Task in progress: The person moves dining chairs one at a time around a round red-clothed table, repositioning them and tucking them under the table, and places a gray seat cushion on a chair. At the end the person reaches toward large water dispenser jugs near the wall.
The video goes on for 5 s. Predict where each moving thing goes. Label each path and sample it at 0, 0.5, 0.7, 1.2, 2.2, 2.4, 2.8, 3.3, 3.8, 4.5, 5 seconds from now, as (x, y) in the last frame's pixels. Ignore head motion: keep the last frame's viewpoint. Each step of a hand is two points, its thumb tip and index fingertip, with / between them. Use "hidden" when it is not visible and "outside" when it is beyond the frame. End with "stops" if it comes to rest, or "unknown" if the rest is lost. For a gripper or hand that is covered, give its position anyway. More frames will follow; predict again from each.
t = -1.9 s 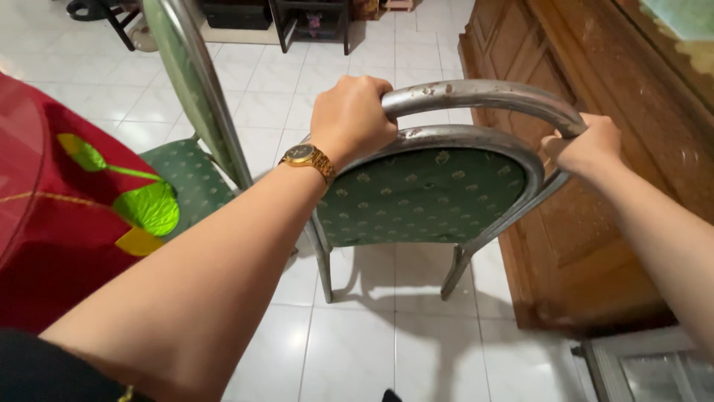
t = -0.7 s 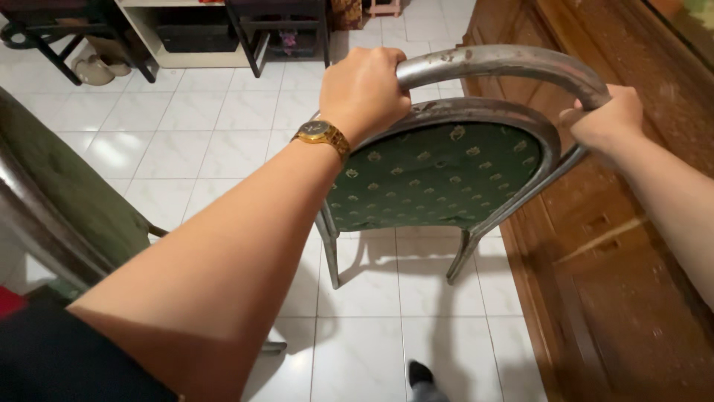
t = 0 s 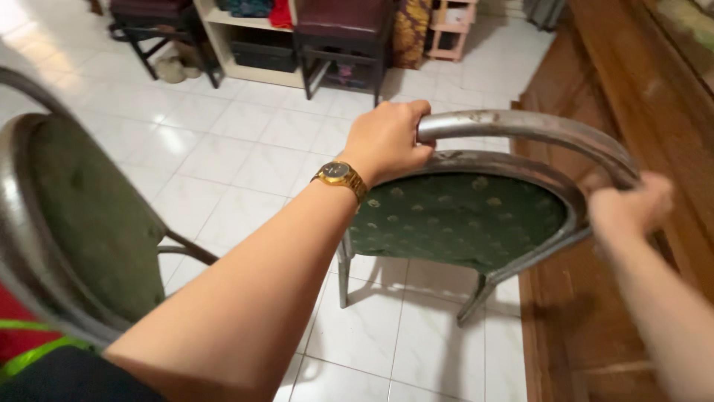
green metal chair with checkered seat: (463, 218) (458, 240) stops
green metal chair with green seat: (84, 234) (84, 234) (152, 274) (150, 297) outside outside outside outside hidden hidden hidden
left hand: (428, 144)/(426, 126) (103, 143)/(17, 122) (118, 188)/(95, 203) (117, 199)/(128, 206) outside outside unknown
right hand: (604, 194)/(628, 184) (417, 303)/(413, 302) (350, 292)/(352, 291) (231, 218)/(231, 208) (14, 390)/(18, 365) outside outside unknown

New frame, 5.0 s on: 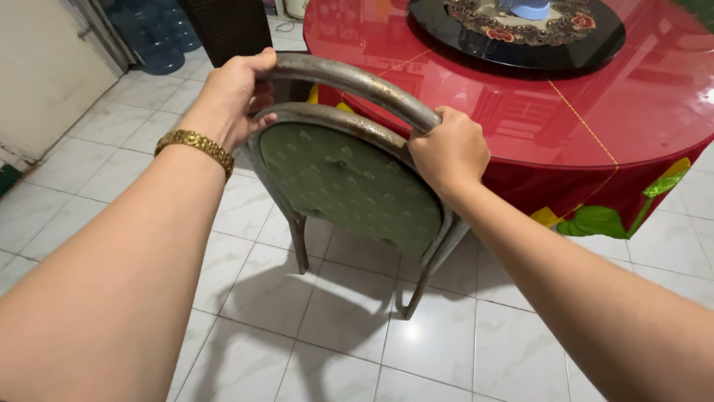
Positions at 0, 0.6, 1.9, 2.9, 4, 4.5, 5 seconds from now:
green metal chair with green seat: (351, 188) (699, 153) stops
green metal chair with gray cushion: outside outside outside outside outside outside (712, 80)
left hand: (272, 53)/(273, 67) (444, 17)/outside outside outside outside outside outside
right hand: (426, 129)/(427, 127) (477, 157)/(491, 129) outside outside outside outside outside

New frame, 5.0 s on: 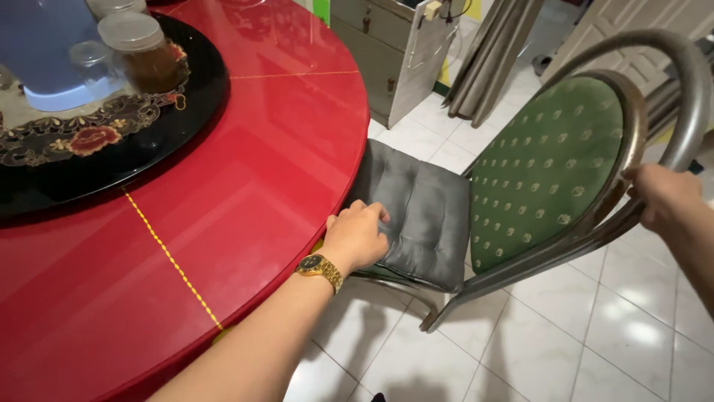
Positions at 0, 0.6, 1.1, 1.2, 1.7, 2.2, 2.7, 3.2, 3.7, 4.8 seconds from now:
green metal chair with gray cushion: (491, 207) (517, 253) (482, 276) (469, 289) (420, 312) (415, 324) (330, 320) (193, 342) (32, 379) outside
left hand: (378, 238)/(384, 219) (438, 266)/(449, 244) (499, 358)/(502, 314) (495, 358)/(490, 320) (387, 319)/(386, 307) (359, 343)/(359, 326) (237, 332)/(242, 312) (44, 390)/(51, 381) outside outside
right hand: (630, 170)/(637, 179) (632, 242)/(647, 250) (539, 280)/(540, 297) (512, 291)/(508, 304) (552, 310)/(602, 285) (578, 290)/(595, 263) (424, 238)/(440, 229) (232, 258)/(242, 238) outside outside

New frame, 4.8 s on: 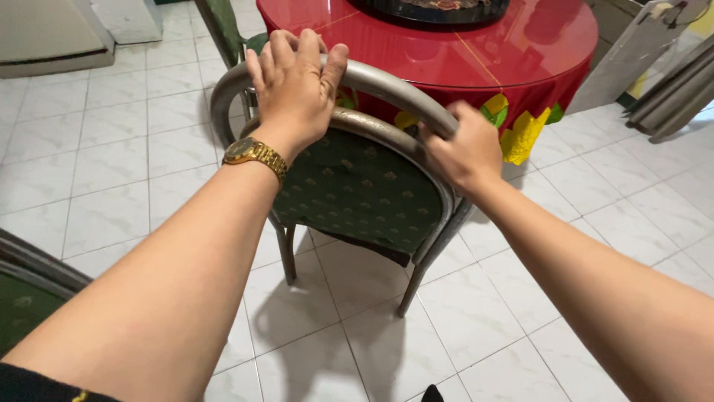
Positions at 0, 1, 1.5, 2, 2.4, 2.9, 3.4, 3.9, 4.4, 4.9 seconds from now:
green metal chair with checkered seat: (28, 296) (28, 296) (28, 296) (28, 296) (28, 296) (28, 296) outside outside outside outside
green metal chair with gray cushion: (357, 195) (359, 147) (352, 133) (344, 141) (343, 175) (378, 195) stops
left hand: (342, 52)/(322, 57) (331, 8)/outside unknown
right hand: (421, 121)/(440, 118) (428, 93)/(431, 94) (414, 81)/(419, 81) (404, 93)/(409, 92) (383, 135)/(391, 119) (193, 170)/(180, 136) (108, 350)/(81, 318) (169, 350)/(142, 332) (168, 361)/(123, 346) outside

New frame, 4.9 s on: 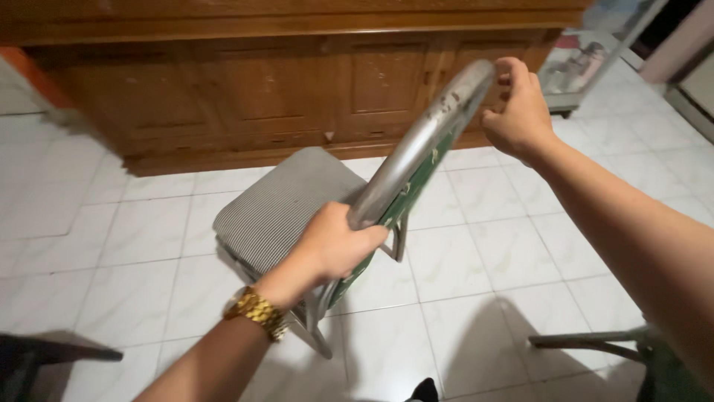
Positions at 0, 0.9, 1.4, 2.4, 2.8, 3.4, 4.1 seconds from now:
green metal chair with checkered seat: (351, 201) (293, 299) outside outside outside outside outside
left hand: (381, 233)/(370, 248) (193, 305)/(196, 299) outside/(187, 395) outside outside outside outside
right hand: (489, 116)/(499, 67) (415, 178)/(422, 170) (469, 268)/(473, 256) outside outside outside outside

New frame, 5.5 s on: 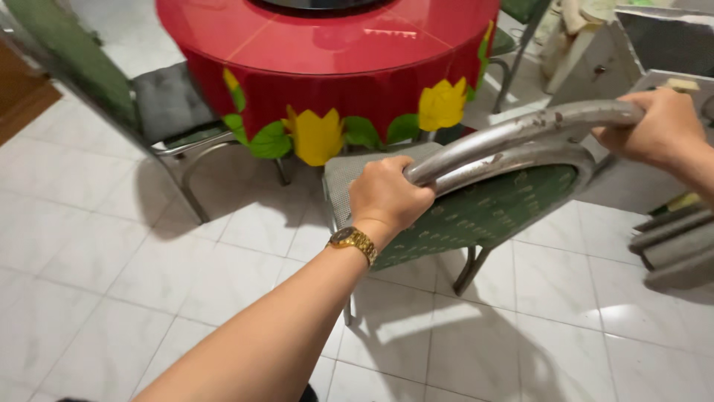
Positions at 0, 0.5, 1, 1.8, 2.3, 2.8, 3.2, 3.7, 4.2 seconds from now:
green metal chair with checkered seat: (463, 207) (525, 202) (443, 222) stops
green metal chair with gray cushion: (134, 106) (134, 106) (134, 106) (134, 106) (134, 106) (126, 70) (40, 34) outside (49, 4)
left hand: (427, 186)/(419, 173) (527, 163)/(515, 153) (496, 180)/(473, 141) (182, 236)/(185, 231) (122, 198)/(128, 197) (87, 150)/(96, 152) (39, 60)/(50, 61) outside outside
right hand: (596, 133)/(610, 128) (680, 124)/(701, 111) (506, 110)/(471, 71) (267, 175)/(264, 170) (162, 92)/(178, 60) outside outside outside outside/(131, 6)

